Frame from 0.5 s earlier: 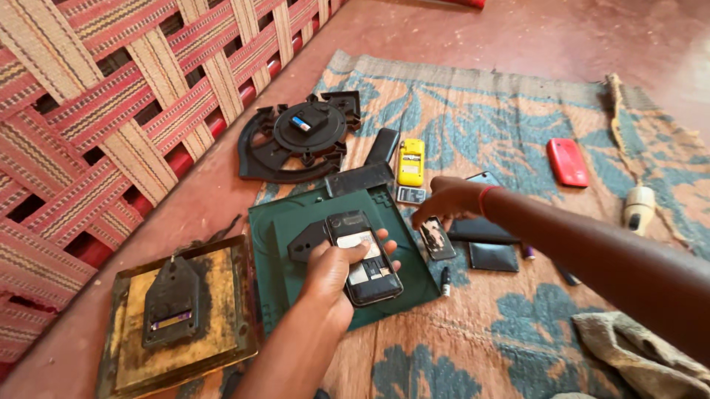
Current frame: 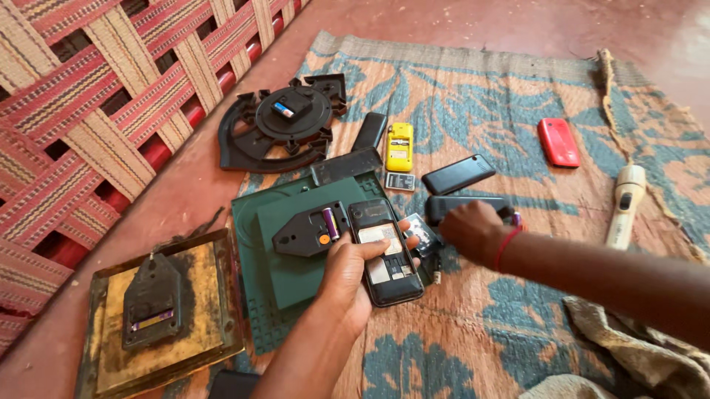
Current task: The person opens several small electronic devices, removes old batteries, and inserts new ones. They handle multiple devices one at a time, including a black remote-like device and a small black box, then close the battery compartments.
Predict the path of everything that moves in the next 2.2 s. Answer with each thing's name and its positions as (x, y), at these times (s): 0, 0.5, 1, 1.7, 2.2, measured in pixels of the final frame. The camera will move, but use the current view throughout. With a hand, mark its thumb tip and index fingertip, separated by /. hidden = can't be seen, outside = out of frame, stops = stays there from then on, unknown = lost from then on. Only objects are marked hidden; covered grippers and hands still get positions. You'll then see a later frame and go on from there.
black phone with open back: (385, 253) (363, 276) (363, 287) stops
flat black phone battery with label: (461, 254) (431, 265) (395, 278) (372, 277) (354, 250)
left hand: (385, 240)/(391, 218) (343, 254)/(357, 238) (333, 259)/(350, 251) (329, 252)/(342, 253) (310, 249)/(360, 240)
right hand: (470, 239)/(468, 235) (460, 229)/(460, 231) (369, 259)/(389, 234) (375, 262)/(362, 245) (367, 240)/(350, 217)

